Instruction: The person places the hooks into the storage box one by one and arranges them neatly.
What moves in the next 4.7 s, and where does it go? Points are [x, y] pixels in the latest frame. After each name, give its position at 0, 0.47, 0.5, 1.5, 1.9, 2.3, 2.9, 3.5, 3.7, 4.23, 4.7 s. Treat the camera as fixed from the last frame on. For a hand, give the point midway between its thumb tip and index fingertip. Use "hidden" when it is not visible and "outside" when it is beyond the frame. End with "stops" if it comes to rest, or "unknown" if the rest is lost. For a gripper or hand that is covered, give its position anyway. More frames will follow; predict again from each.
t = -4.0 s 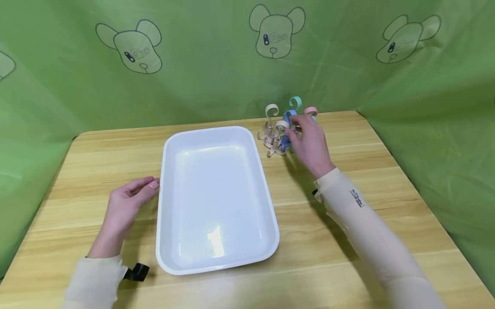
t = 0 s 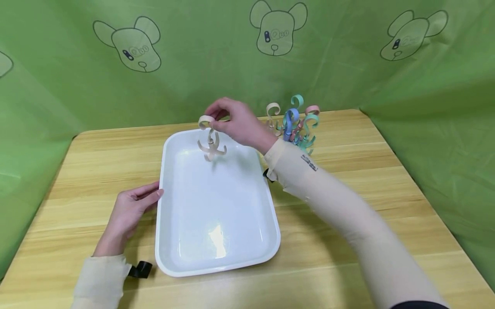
beige plastic four-claw hook: [211, 141] [203, 147] [203, 148] [200, 155] stops
right hand: [221, 121] [212, 129] [212, 130] [209, 139] [209, 137] [218, 131] [247, 118] [273, 119] [283, 115] [305, 110] [322, 111]

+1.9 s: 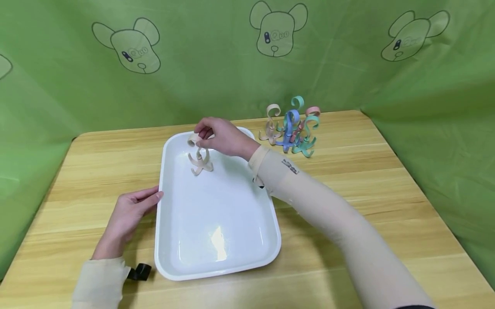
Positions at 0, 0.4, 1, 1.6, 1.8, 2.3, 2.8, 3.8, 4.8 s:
right hand: [209, 138] [218, 132] [247, 120] [273, 120] [283, 116] [306, 112] [323, 112] [326, 121] [332, 114]

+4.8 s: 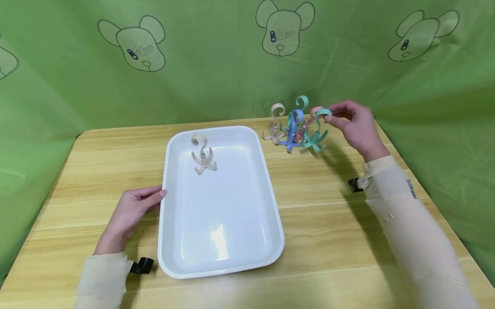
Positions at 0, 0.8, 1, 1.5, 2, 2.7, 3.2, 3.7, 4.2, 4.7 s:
green plastic four-claw hook: [317, 132] [315, 129] [312, 128] [300, 126] [285, 123] [259, 128] [246, 132] [238, 141] [236, 148] [233, 153]
right hand: [337, 114] [333, 106] [328, 105] [313, 100] [295, 98] [266, 104] [253, 111] [247, 124] [245, 132] [243, 137]

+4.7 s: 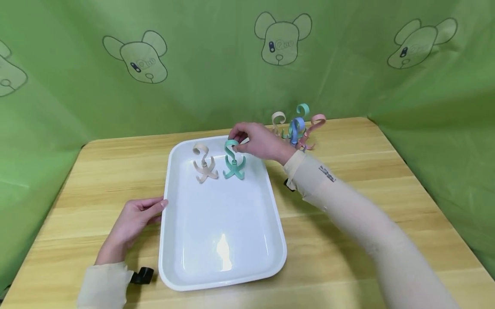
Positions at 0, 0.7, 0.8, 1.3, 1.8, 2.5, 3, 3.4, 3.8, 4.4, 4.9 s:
pink plastic four-claw hook: [308, 133] [308, 133] [308, 133] [308, 133] [308, 133] [308, 133] [308, 133] [309, 135] [310, 134] [318, 132] [324, 132]
right hand: [244, 145] [248, 141] [251, 138] [269, 125] [295, 117] [324, 111] [331, 114] [332, 118] [333, 119] [339, 113] [343, 110]

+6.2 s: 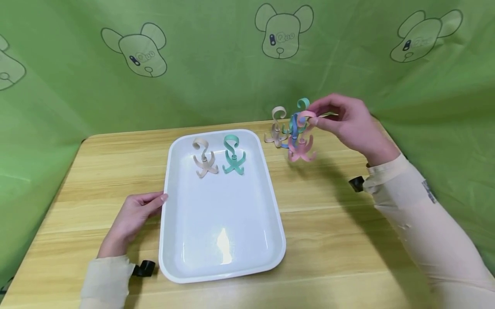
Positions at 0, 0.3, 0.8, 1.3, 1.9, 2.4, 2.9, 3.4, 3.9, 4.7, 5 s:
pink plastic four-claw hook: [302, 140] [291, 142] [274, 145] [250, 155] [226, 163] [210, 171] [204, 182] stops
right hand: [319, 117] [306, 117] [287, 122] [261, 131] [233, 141] [219, 154] [212, 169] [213, 171] [221, 155] [268, 120] [280, 117]

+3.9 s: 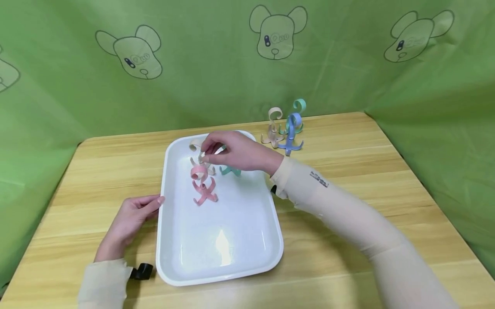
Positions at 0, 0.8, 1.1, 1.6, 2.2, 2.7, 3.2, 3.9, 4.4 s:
right hand: [217, 156] [263, 121] [275, 118] [295, 113] [307, 111] [307, 116] [305, 118] [306, 118] [311, 113]

